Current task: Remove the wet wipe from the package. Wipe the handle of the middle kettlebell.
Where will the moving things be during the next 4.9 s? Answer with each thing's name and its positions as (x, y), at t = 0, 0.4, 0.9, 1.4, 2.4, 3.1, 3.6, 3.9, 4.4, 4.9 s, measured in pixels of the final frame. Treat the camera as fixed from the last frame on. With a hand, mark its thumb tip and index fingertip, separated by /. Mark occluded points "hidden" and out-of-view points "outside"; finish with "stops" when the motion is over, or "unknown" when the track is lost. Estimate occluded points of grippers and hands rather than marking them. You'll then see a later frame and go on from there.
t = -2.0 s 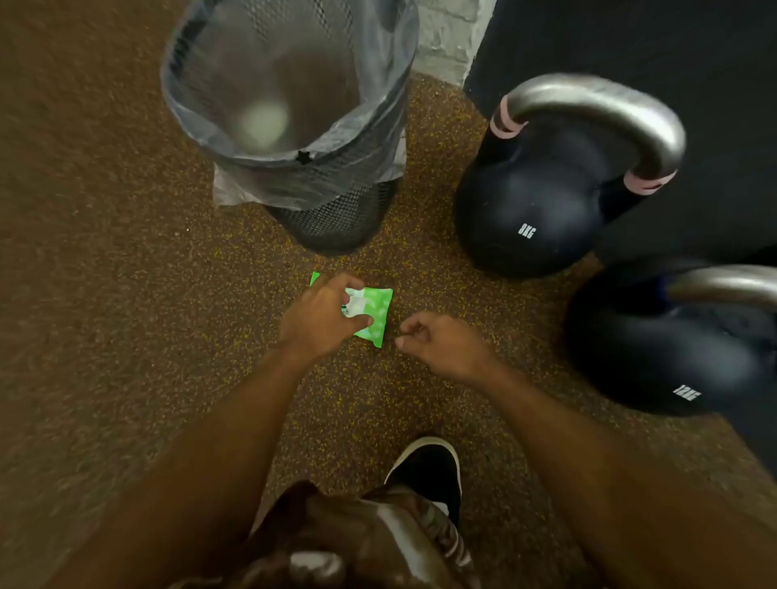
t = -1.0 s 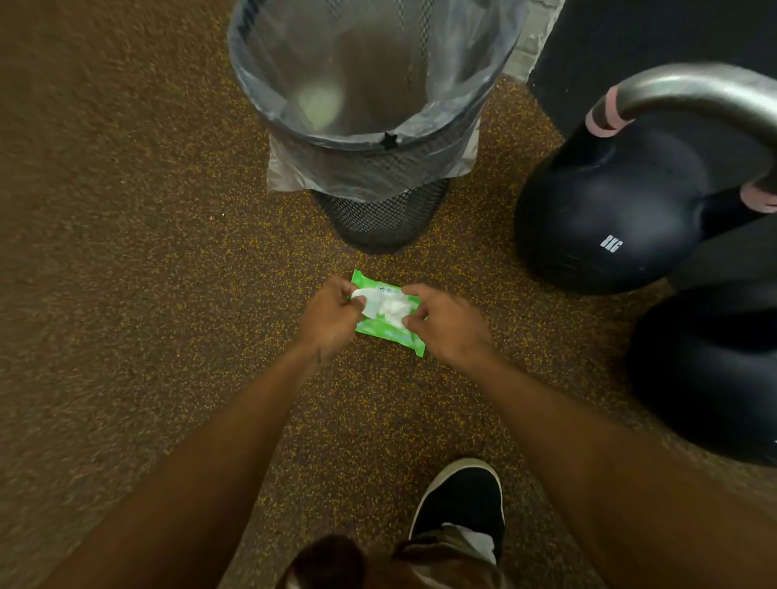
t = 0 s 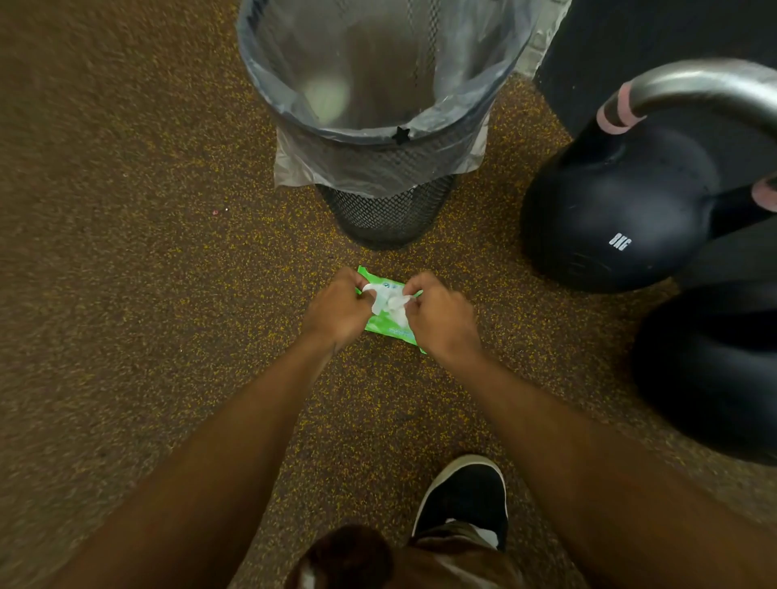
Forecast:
green wet wipe package: (388, 310) (388, 309) (386, 307) (388, 309) (412, 323) stops
white wet wipe: (398, 307) (399, 307) (398, 300) (399, 297) (459, 271) outside hidden hidden outside outside
left hand: (375, 290)/(365, 293) (374, 290)/(367, 292) (366, 284)/(363, 284) (369, 285)/(364, 284) (456, 283)/(464, 268) outside unknown
right hand: (412, 297)/(407, 289) (409, 294)/(410, 287) (405, 286)/(414, 287) (403, 284)/(405, 283) (480, 242)/(486, 220) unknown

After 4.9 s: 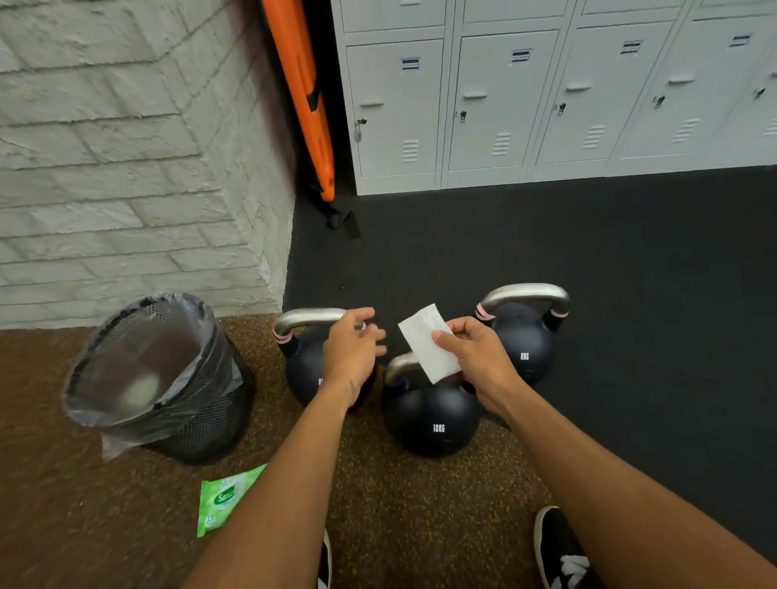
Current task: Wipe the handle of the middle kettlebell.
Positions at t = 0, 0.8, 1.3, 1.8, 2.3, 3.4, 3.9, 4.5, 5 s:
white wet wipe: (430, 342) (390, 353) (389, 363) (418, 355) (390, 356) (390, 356) (407, 353) (396, 353) (403, 351)
left hand: (373, 324)/(374, 308) (397, 385)/(376, 346) (394, 382)/(373, 349) (402, 394)/(381, 355) (406, 419)/(385, 370) (409, 424)/(387, 373) (409, 424)/(386, 373) (404, 422)/(390, 370) (401, 421)/(388, 369)
right hand: (435, 334)/(437, 334) (384, 351)/(381, 337) (379, 367)/(385, 355) (428, 370)/(427, 352) (392, 376)/(377, 356) (390, 384)/(387, 367) (413, 381)/(408, 366) (395, 381)/(400, 378) (401, 377)/(401, 364)

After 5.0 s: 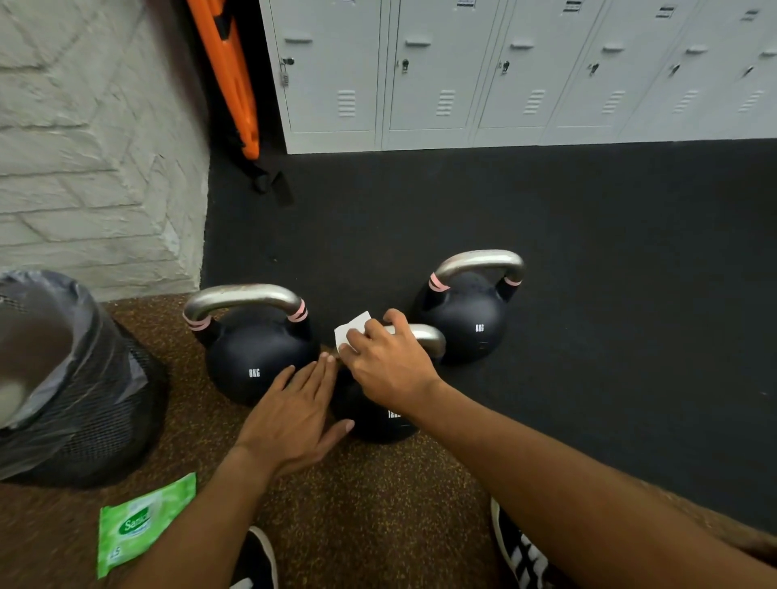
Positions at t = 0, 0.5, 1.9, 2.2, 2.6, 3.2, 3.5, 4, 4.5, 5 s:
white wet wipe: (352, 332) (346, 335) (366, 338) (345, 343) (347, 344) (365, 347) (359, 345) (351, 349) (365, 347) (361, 348)
left hand: (354, 415)/(335, 354) (355, 415)/(334, 357) (339, 363)/(332, 343) (324, 368)/(317, 336) (343, 365)/(325, 338) (348, 354)/(332, 337) stops
right hand: (352, 363)/(350, 347) (348, 362)/(346, 350) (379, 365)/(359, 338) (348, 365)/(335, 345) (346, 329)/(342, 337) (354, 337)/(348, 333) (353, 332)/(352, 328) (350, 335)/(349, 329) (368, 352)/(372, 350) (362, 350)/(363, 349)

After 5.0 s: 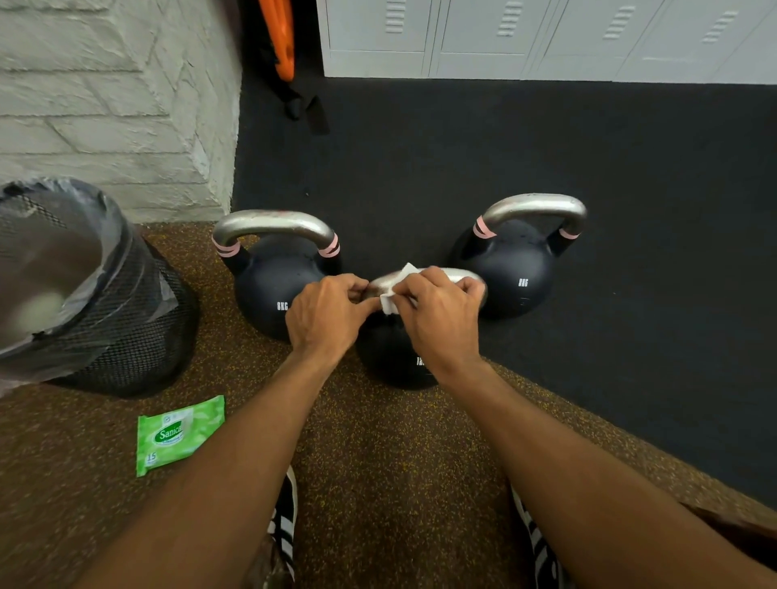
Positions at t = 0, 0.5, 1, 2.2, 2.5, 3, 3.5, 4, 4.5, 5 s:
white wet wipe: (397, 289) (417, 271) (428, 269) (408, 281) (405, 282) (410, 285) (424, 283) (420, 283) (425, 283) (430, 284)
left hand: (383, 293)/(366, 277) (385, 297)/(369, 271) (384, 299)/(373, 266) (390, 290)/(375, 265) (390, 290)/(377, 264) (390, 290)/(379, 264) (412, 289)/(411, 253) (419, 282)/(412, 263) (421, 287)/(421, 268) (435, 263)/(442, 260)
right hand: (398, 291)/(399, 290) (411, 255)/(411, 257) (417, 261)/(417, 262) (407, 279)/(407, 269) (403, 278)/(401, 274) (414, 289)/(411, 286) (423, 283)/(436, 265) (477, 276)/(489, 253) (473, 309)/(472, 277) (474, 302)/(475, 273)

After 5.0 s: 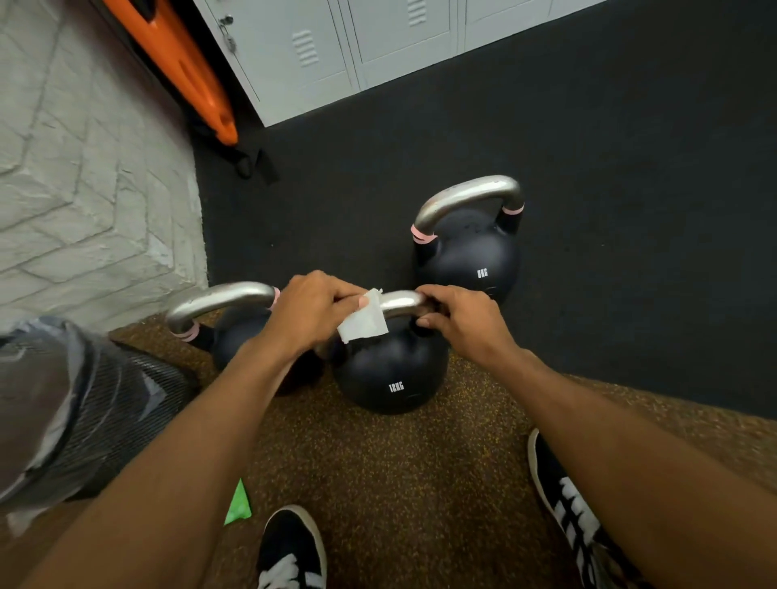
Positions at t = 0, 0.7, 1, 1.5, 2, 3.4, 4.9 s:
white wet wipe: (364, 317) (369, 309) (366, 309) (378, 306) (394, 301) (398, 300) (390, 291)
left hand: (361, 296)/(371, 288) (361, 285)/(364, 288) (358, 327)/(356, 301) (373, 316)/(376, 308) (392, 309)/(392, 310) (389, 312)/(394, 309) (384, 288)/(392, 286)

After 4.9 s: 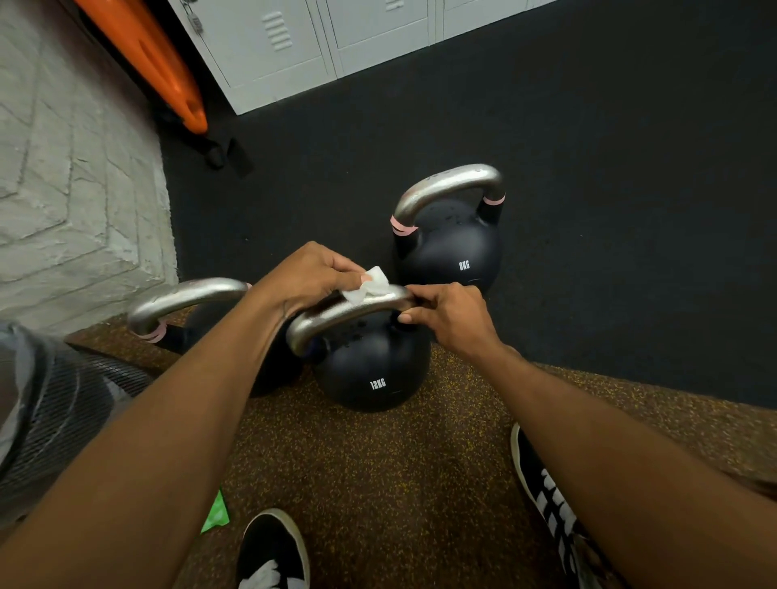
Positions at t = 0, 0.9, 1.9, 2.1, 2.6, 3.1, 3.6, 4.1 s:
white wet wipe: (369, 285) (401, 289) (408, 297) (404, 293) (418, 304) (420, 295) (421, 298) (423, 302)
left hand: (362, 282)/(371, 280) (400, 283)/(403, 282) (408, 298)/(395, 296) (397, 303)/(397, 292) (416, 280)/(405, 284) (406, 303)/(396, 306) (429, 297)/(414, 306) (410, 277)/(409, 284)
right hand: (401, 314)/(397, 291) (403, 316)/(403, 287) (406, 321)/(409, 291) (405, 320)/(408, 292) (403, 321)/(409, 296) (408, 315)/(409, 294) (420, 316)/(417, 308) (404, 322)/(412, 299)

